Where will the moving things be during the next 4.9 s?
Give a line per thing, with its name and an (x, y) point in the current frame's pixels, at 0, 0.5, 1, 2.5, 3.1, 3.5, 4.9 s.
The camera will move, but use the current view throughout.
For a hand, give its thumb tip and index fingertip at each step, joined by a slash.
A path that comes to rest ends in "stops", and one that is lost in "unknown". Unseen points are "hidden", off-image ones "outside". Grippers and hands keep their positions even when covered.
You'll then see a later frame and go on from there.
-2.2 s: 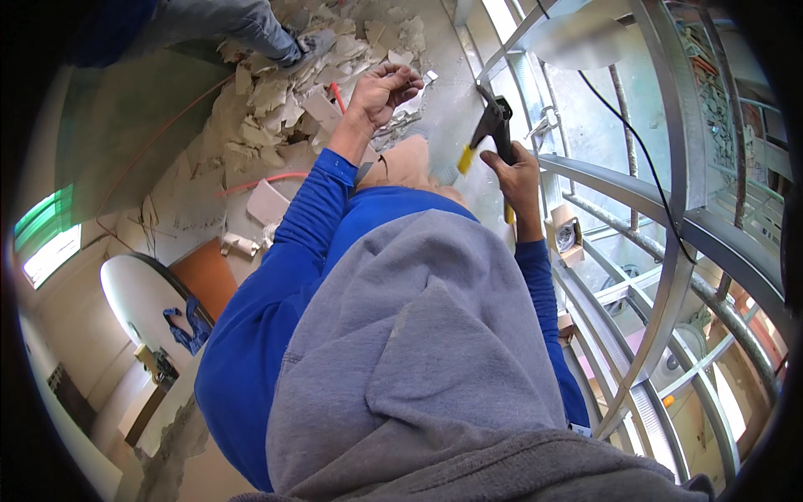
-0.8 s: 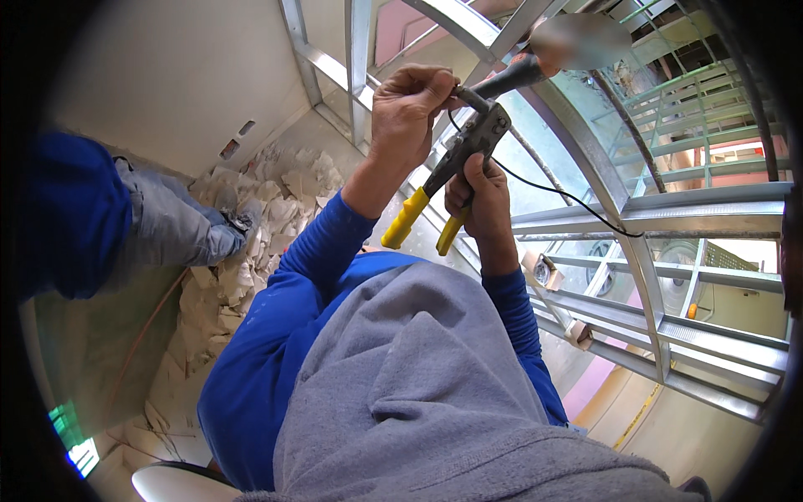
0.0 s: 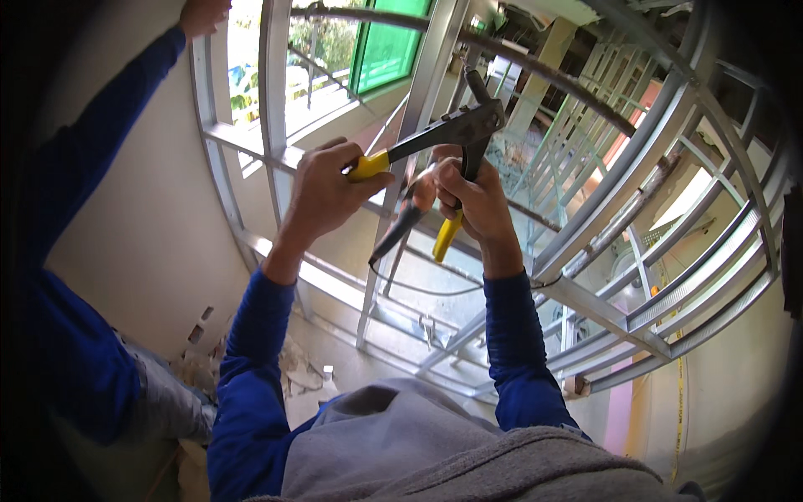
hand rivet gun with yellow handles: (462, 133) outside outside outside outside outside (466, 345)
left hand: (381, 178)/(358, 173) (482, 35)/(475, 63) (493, 3)/(509, 41) (489, 4)/(529, 24) (487, 9)/(523, 36) (474, 4)/(529, 32) (382, 367)/(377, 374)
right hand: (445, 171)/(435, 160) outside/(471, 7) outside outside outside outside (451, 352)/(458, 351)

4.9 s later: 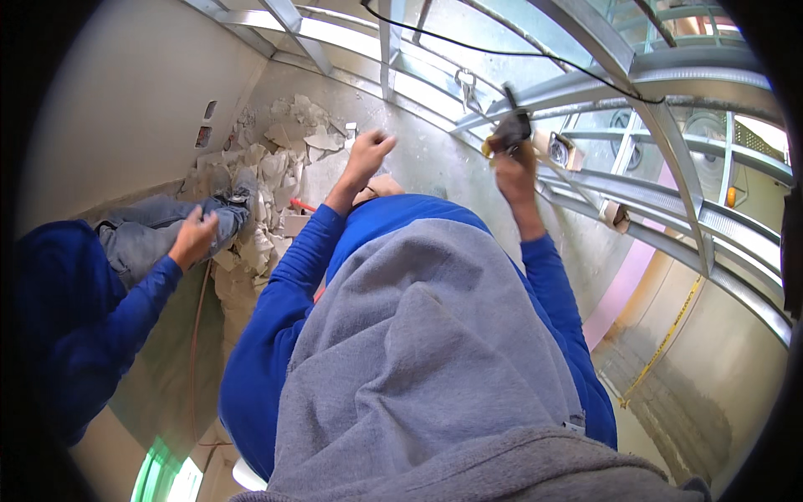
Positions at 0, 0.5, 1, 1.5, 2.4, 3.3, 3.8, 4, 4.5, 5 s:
hand rivet gun with yellow handles: (511, 132) (502, 186) (496, 233) (503, 211) (463, 289) (519, 222) (498, 138) (471, 128) (454, 128) (452, 112)
left hand: (397, 138)/(390, 147) (364, 183)/(360, 187) (375, 193)/(372, 198) (455, 175)/(446, 173) (545, 147)/(541, 145) (504, 174)/(499, 172) (447, 116)/(453, 119) (424, 103)/(432, 101) (396, 88)/(407, 88) (398, 69)/(409, 68)
right hand: (487, 137)/(498, 136) (497, 202)/(506, 201) (492, 246)/(498, 247) (496, 221)/(499, 226) (455, 293)/(453, 299) (514, 227)/(513, 235) (502, 155)/(503, 160) (475, 144)/(478, 151) (452, 144)/(458, 154) (448, 126)/(454, 138)

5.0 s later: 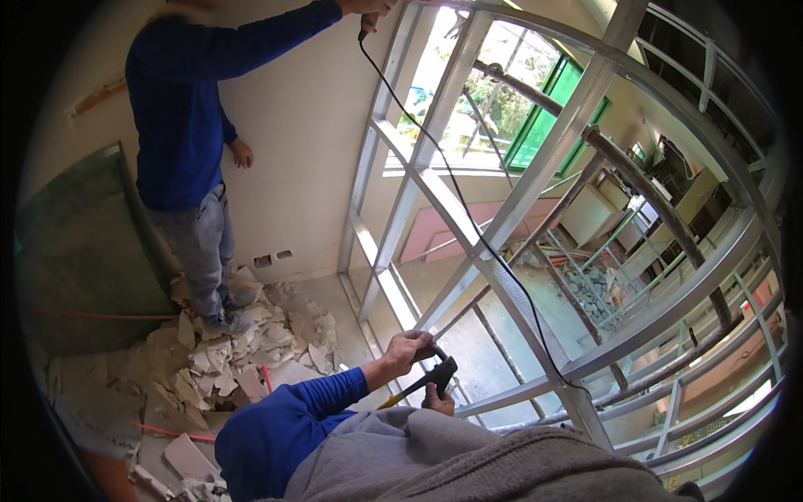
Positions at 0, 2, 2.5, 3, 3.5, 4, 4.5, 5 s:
hand rivet gun with yellow handles: (438, 376) (464, 398) (510, 433) (513, 471) outside outside outside outside
left hand: (426, 333)/(431, 337) (477, 350)/(482, 351) (468, 443)/(477, 426) (490, 468)/(485, 463) (490, 454)/(487, 454) (483, 453)/(482, 451) (486, 456)/(484, 454) (494, 452)/(495, 450)
right hand: (430, 383)/(428, 394) (450, 402)/(445, 413) (503, 438)/(486, 445) (512, 476)/(508, 458) outside outside outside (448, 501)/(448, 501)

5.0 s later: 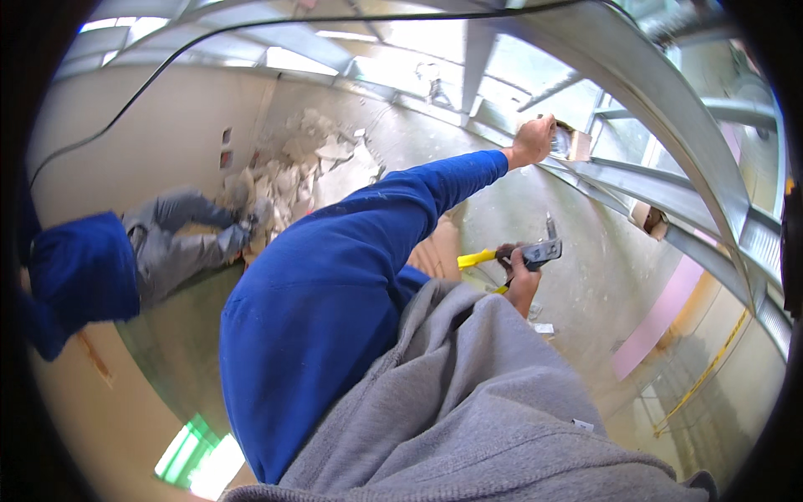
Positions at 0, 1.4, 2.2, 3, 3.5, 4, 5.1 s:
hand rivet gun with yellow handles: (523, 256) (161, 127) hidden hidden hidden hidden hidden
left hand: (549, 135)/(550, 129) (199, 161)/(193, 148) unknown
right hand: (515, 249)/(518, 243) (154, 186)/(142, 173) unknown

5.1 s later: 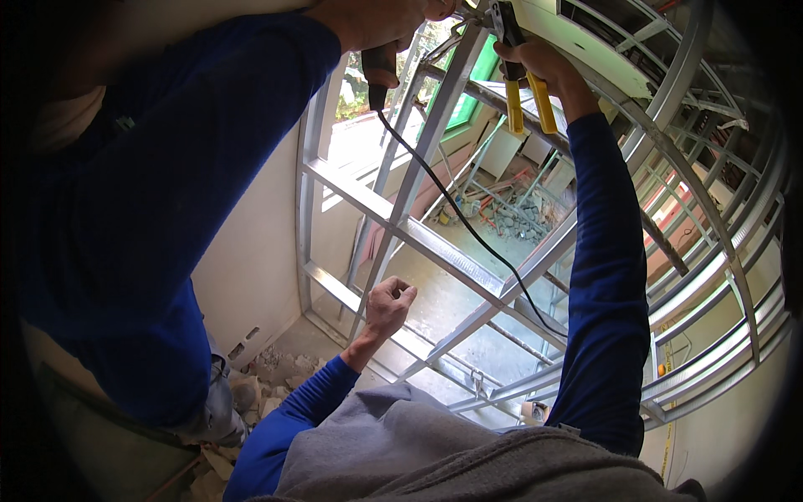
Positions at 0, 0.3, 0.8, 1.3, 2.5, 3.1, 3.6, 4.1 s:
hand rivet gun with yellow handles: (511, 43) (511, 43) (511, 41) (505, 36) (513, 82) (516, 79) (495, 48) (492, 43)
left hand: (412, 289)/(409, 294) (409, 287)/(406, 292) (410, 285)/(406, 289) (437, 257)/(430, 259) (517, 93)/(524, 105) (506, 78)/(515, 106) (515, 104)/(520, 108) (519, 106)/(517, 111)
right hand: (492, 44)/(507, 57) (492, 47)/(504, 57) (492, 47)/(506, 58) (485, 43)/(512, 52) (471, 43)/(504, 57) (489, 38)/(500, 43) (469, 59)/(491, 62) (470, 54)/(499, 62)

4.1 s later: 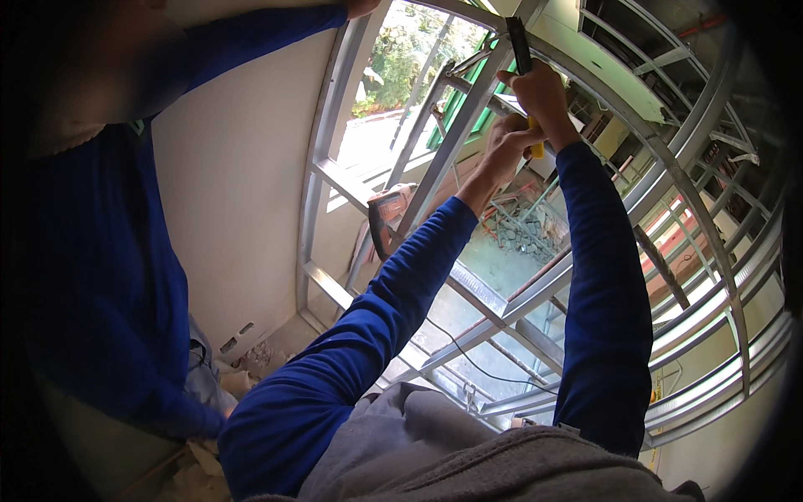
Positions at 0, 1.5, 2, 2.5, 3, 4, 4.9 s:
hand rivet gun with yellow handles: (522, 60) (554, 147) (544, 306) (397, 368) (434, 314) (408, 298) (509, 190)
left hand: (544, 129)/(540, 133) (463, 225)/(467, 232) (337, 370)/(340, 365) (338, 360)/(342, 360) (374, 267)/(381, 266) (401, 256)/(403, 240) (442, 211)/(446, 211)
right hand: (499, 69)/(526, 80) (543, 143)/(524, 162) (546, 311)/(520, 265) (397, 380)/(404, 377) (423, 326)/(421, 324) (406, 306)/(401, 322) (485, 211)/(480, 172)

